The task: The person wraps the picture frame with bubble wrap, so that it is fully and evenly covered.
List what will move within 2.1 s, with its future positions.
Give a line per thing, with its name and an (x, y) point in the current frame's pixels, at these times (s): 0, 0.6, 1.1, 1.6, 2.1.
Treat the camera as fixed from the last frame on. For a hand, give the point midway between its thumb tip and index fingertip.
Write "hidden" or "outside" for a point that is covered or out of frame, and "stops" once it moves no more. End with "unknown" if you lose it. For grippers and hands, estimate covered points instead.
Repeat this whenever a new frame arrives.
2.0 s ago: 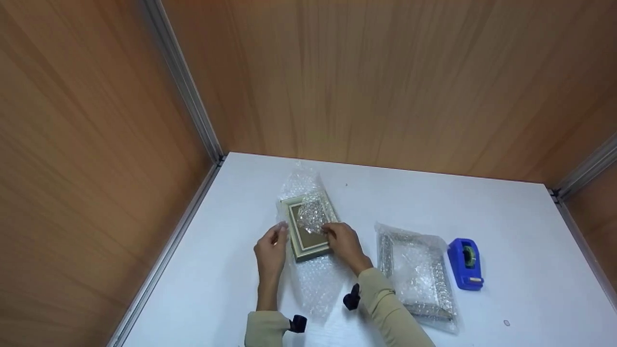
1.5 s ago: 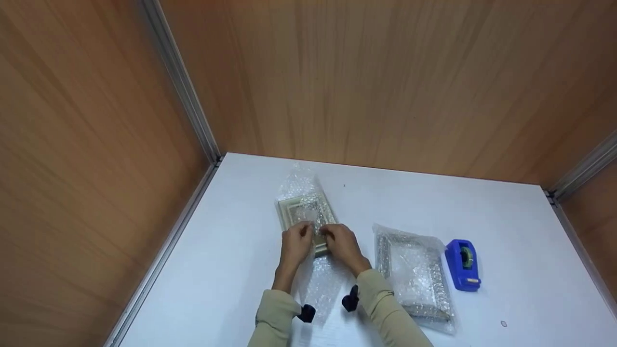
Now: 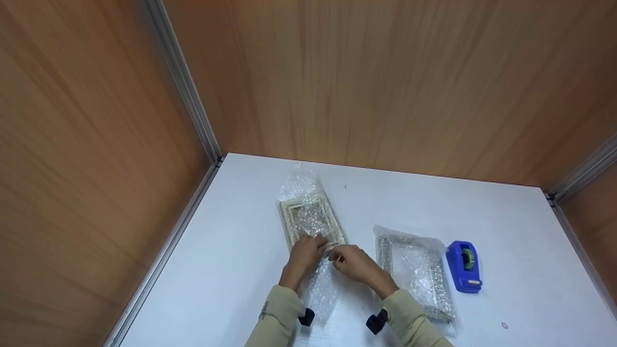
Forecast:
clear bubble wrap sheet: (313, 236) (314, 238) (313, 234) (309, 226) (309, 223)
left hand: (322, 246) (322, 245) (320, 242) (311, 227) (294, 210)
right hand: (327, 262) (334, 282) (325, 269) (319, 242) (317, 232)

